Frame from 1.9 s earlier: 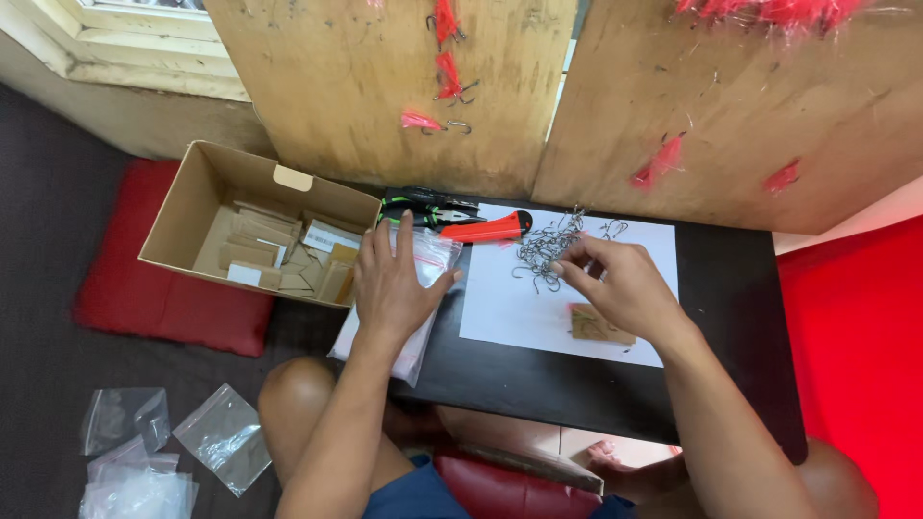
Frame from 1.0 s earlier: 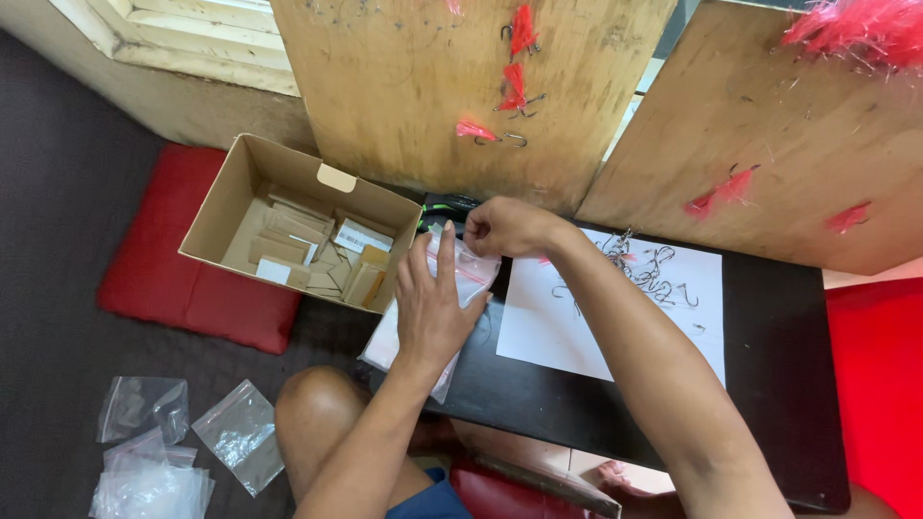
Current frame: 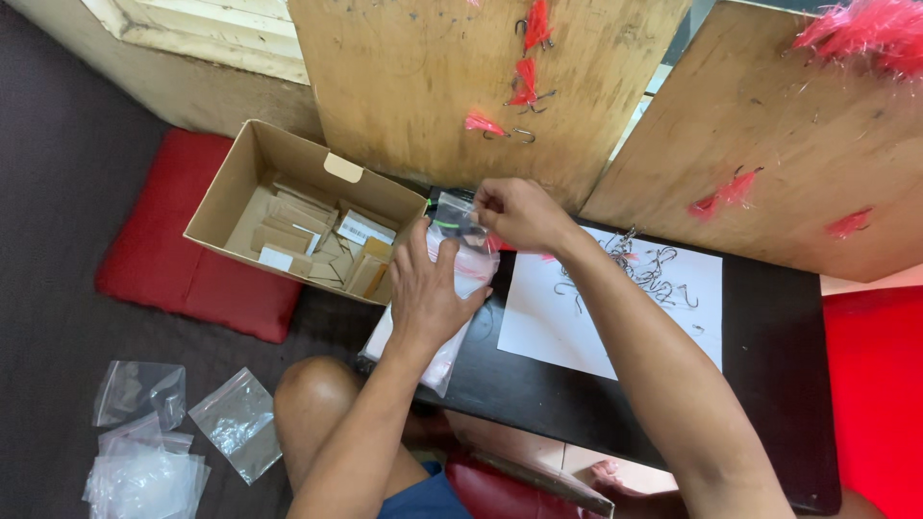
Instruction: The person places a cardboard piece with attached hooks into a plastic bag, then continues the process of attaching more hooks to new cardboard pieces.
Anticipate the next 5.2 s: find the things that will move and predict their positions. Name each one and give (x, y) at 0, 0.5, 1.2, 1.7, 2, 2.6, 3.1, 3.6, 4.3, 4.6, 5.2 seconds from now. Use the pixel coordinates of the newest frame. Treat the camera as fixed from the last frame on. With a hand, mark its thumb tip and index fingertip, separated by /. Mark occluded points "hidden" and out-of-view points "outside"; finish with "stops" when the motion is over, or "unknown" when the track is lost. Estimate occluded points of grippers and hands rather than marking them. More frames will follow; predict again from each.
clear plastic zip bag: (457, 223) (520, 180) (604, 332) (591, 338) (610, 322) (627, 356) (624, 341) (631, 334) (633, 350) stops
left hand: (483, 293)/(452, 249) (493, 297)/(450, 242) (585, 322)/(585, 322) (578, 311)/(587, 282) (572, 307)/(583, 272) (593, 339)/(591, 336) (604, 334)/(604, 323) (580, 300)/(579, 295) (596, 313)/(592, 320) (596, 311)/(589, 325) (600, 302)/(593, 316)
right hand: (477, 218)/(477, 216) (551, 176)/(549, 165) (663, 321)/(654, 317) (638, 351)/(643, 351) (657, 325)/(655, 328) (664, 339)/(659, 327) (670, 323)/(665, 319) (674, 323)/(666, 322) (677, 327)/(671, 323) (673, 327)/(666, 331) (671, 323)/(663, 326)

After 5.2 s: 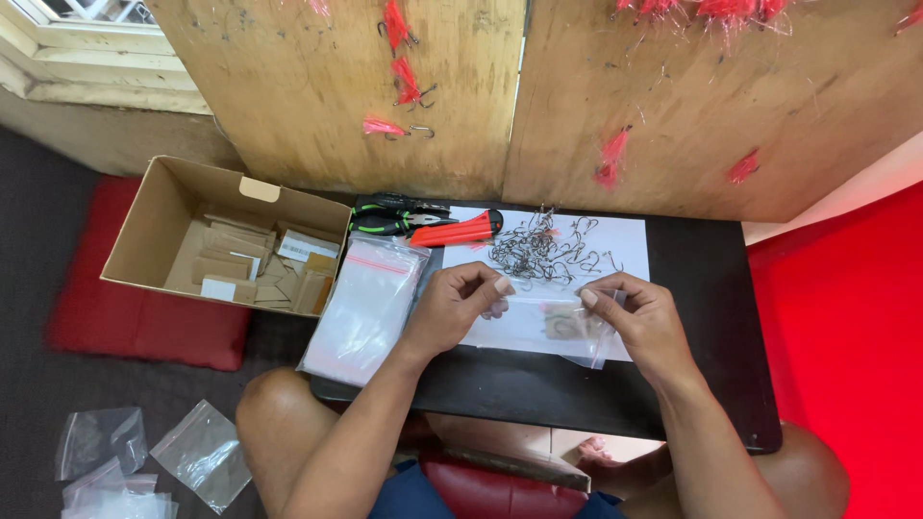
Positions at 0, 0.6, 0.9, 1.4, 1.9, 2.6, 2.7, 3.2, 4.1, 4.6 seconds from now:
clear plastic zip bag: (545, 320) (549, 286) (556, 272) (550, 268) (556, 280) (542, 292) (535, 290) (551, 282) (553, 336) (550, 345)
left hand: (510, 281)/(508, 296) (504, 276)/(508, 277) (514, 292)/(517, 291) (515, 282)/(512, 307) (517, 298)/(514, 287) (506, 283)/(505, 279) (495, 275)/(502, 271) (561, 327)/(528, 317) (556, 340)/(543, 357) (552, 334)/(542, 358)
right hand: (585, 291)/(580, 295) (570, 305)/(566, 301) (569, 306)/(563, 300) (578, 293)/(573, 302) (573, 301)/(571, 290) (581, 293)/(574, 285) (592, 290)/(584, 285) (572, 306)/(575, 312) (550, 333)/(553, 346) (550, 340)/(553, 353)

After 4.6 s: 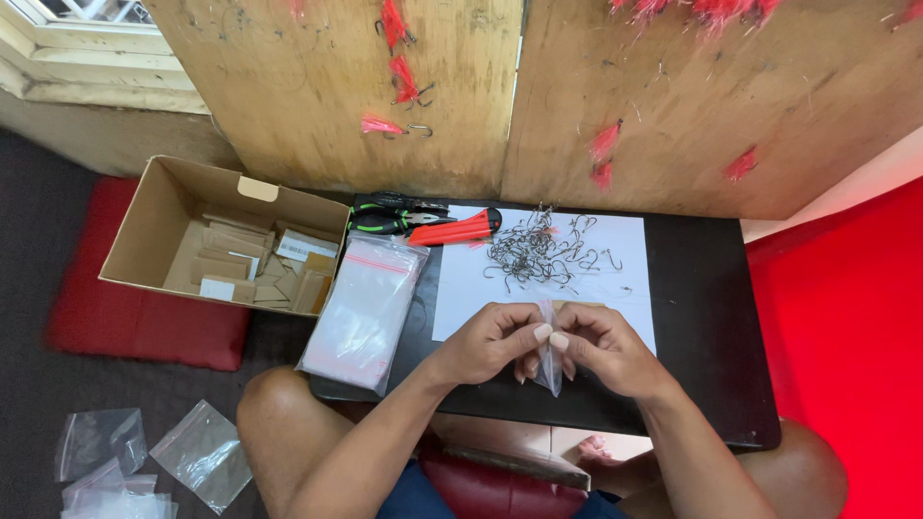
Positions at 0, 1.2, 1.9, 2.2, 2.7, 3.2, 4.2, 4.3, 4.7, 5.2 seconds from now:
clear plastic zip bag: (548, 343) (537, 278) (508, 289) (514, 297) (542, 364) (550, 365) (549, 350) (546, 343) (542, 329) (533, 333)
left hand: (551, 331)/(541, 356) (521, 307)/(511, 321) (513, 306)/(497, 328) (516, 308)/(495, 327) (529, 324)/(524, 321) (530, 339)/(525, 336) (535, 318)/(524, 313) (529, 305)/(522, 303) (533, 299)/(525, 298) (533, 310)/(536, 248)
right hand: (549, 338)/(552, 351) (585, 290)/(591, 295) (528, 338)/(532, 316) (541, 330)/(543, 322) (563, 329)/(558, 326) (557, 334)/(558, 331) (568, 312)/(568, 309) (572, 304)/(567, 302) (565, 302)/(563, 302) (581, 289)/(569, 291)

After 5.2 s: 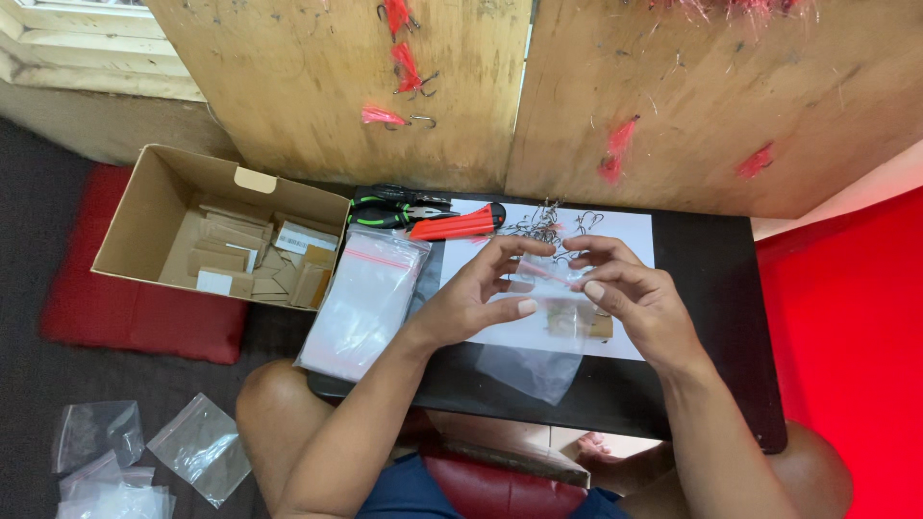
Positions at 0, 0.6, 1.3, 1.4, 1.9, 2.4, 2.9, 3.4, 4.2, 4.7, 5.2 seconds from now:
clear plastic zip bag: (537, 332) (557, 294) (546, 299) (541, 297) (560, 291) (554, 286) (548, 289) (545, 314) (513, 276) stops
left hand: (537, 308)/(541, 244) (541, 324)/(548, 244) (517, 320)/(531, 239) (524, 336)/(506, 218) (510, 277)/(515, 275) (494, 261)/(516, 272) (493, 262)/(509, 252) (566, 352)/(582, 280) (519, 306)/(514, 229) stops
right hand: (587, 287)/(574, 288) (596, 280)/(559, 297) (570, 333)/(568, 283) (572, 337)/(571, 285) (591, 310)/(572, 314) (586, 306)/(572, 291) (588, 310)/(579, 272) (566, 326)/(561, 338) (592, 327)/(587, 311) (608, 340)/(610, 332) (611, 323)/(607, 320)

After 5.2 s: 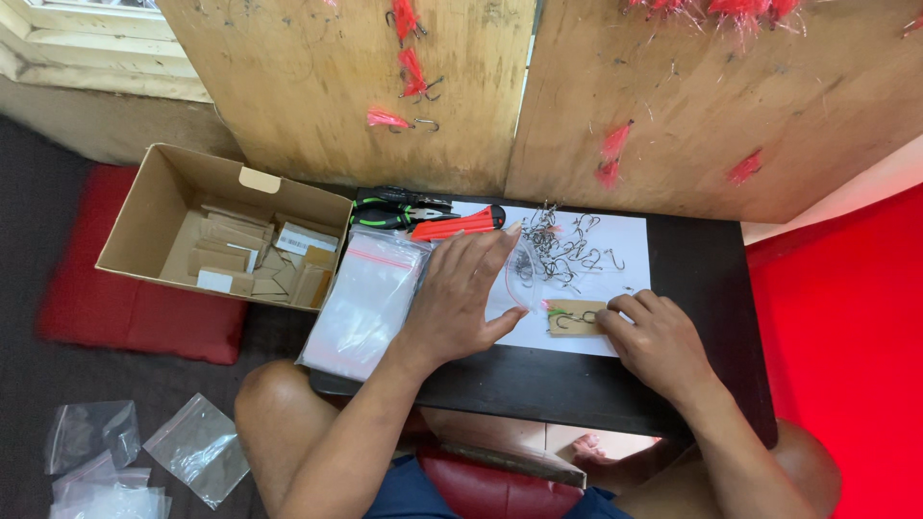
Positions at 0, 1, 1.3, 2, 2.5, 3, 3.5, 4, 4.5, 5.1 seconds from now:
clear plastic zip bag: (515, 277) (520, 281) (519, 283) (518, 292) (521, 291) (525, 280) (520, 274) (519, 255) (528, 242) (544, 229)
cardboard piece with hooks: (577, 319) (578, 313) (578, 316) (579, 297) (560, 293) (537, 281) (524, 277) (538, 258) (535, 239) (554, 239)
left hand: (524, 308)/(518, 229) (527, 313)/(524, 232) (527, 313)/(524, 233) (532, 323)/(545, 252) (535, 323)/(556, 257) (543, 306)/(550, 244) (551, 294)/(537, 240) (493, 263)/(493, 212) (489, 249)/(512, 233) (539, 288)/(541, 262)
right hand: (608, 325)/(604, 322) (597, 335)/(602, 325) (602, 333)/(607, 325) (609, 309)/(611, 314) (579, 286)/(589, 294) (559, 274)/(558, 274) (535, 274)/(529, 266) (576, 261)/(569, 254) (561, 249)/(554, 243) (568, 255)/(566, 256)

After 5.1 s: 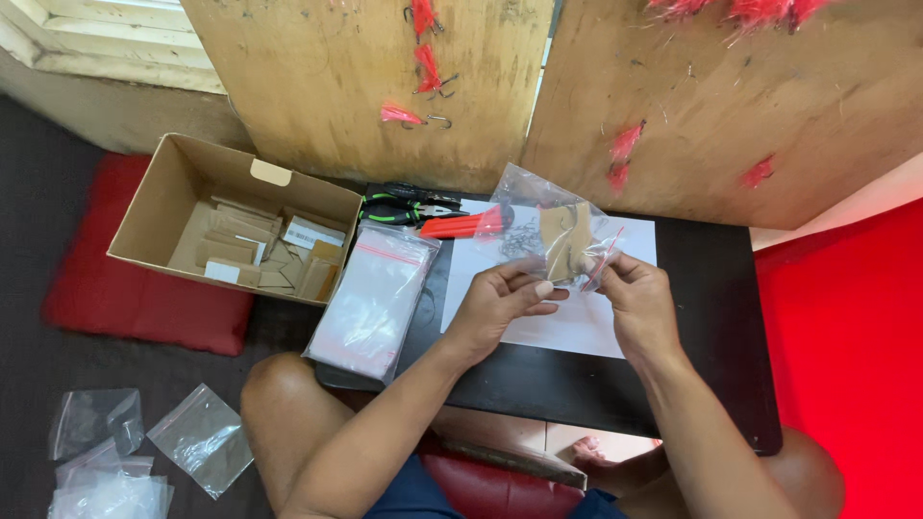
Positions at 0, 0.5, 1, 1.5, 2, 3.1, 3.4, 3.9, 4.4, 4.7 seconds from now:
clear plastic zip bag: (555, 231) (555, 239) (562, 246) (553, 277) (546, 268) (568, 262) (572, 264) (578, 280) (569, 287) (556, 263)
cardboard piece with hooks: (565, 241) (566, 252) (565, 256) (550, 277) (542, 268) (557, 273) (569, 281) (575, 290) (568, 301) (559, 289)
left hand: (549, 289)/(552, 264) (551, 287)/(552, 283) (561, 297)/(563, 290) (535, 291)/(540, 269) (536, 280)/(542, 269) (521, 266)/(539, 257) (538, 286)/(541, 266) (545, 295)/(548, 270) (546, 287)/(553, 271) (536, 272)/(542, 263)
right hand: (579, 257)/(576, 259) (565, 274)/(564, 266) (557, 276)/(557, 271) (566, 297)/(568, 287) (590, 265)/(556, 291) (605, 281)/(597, 274) (614, 270)/(604, 264) (596, 283)/(585, 271) (586, 285)/(570, 287) (606, 251)/(642, 181)

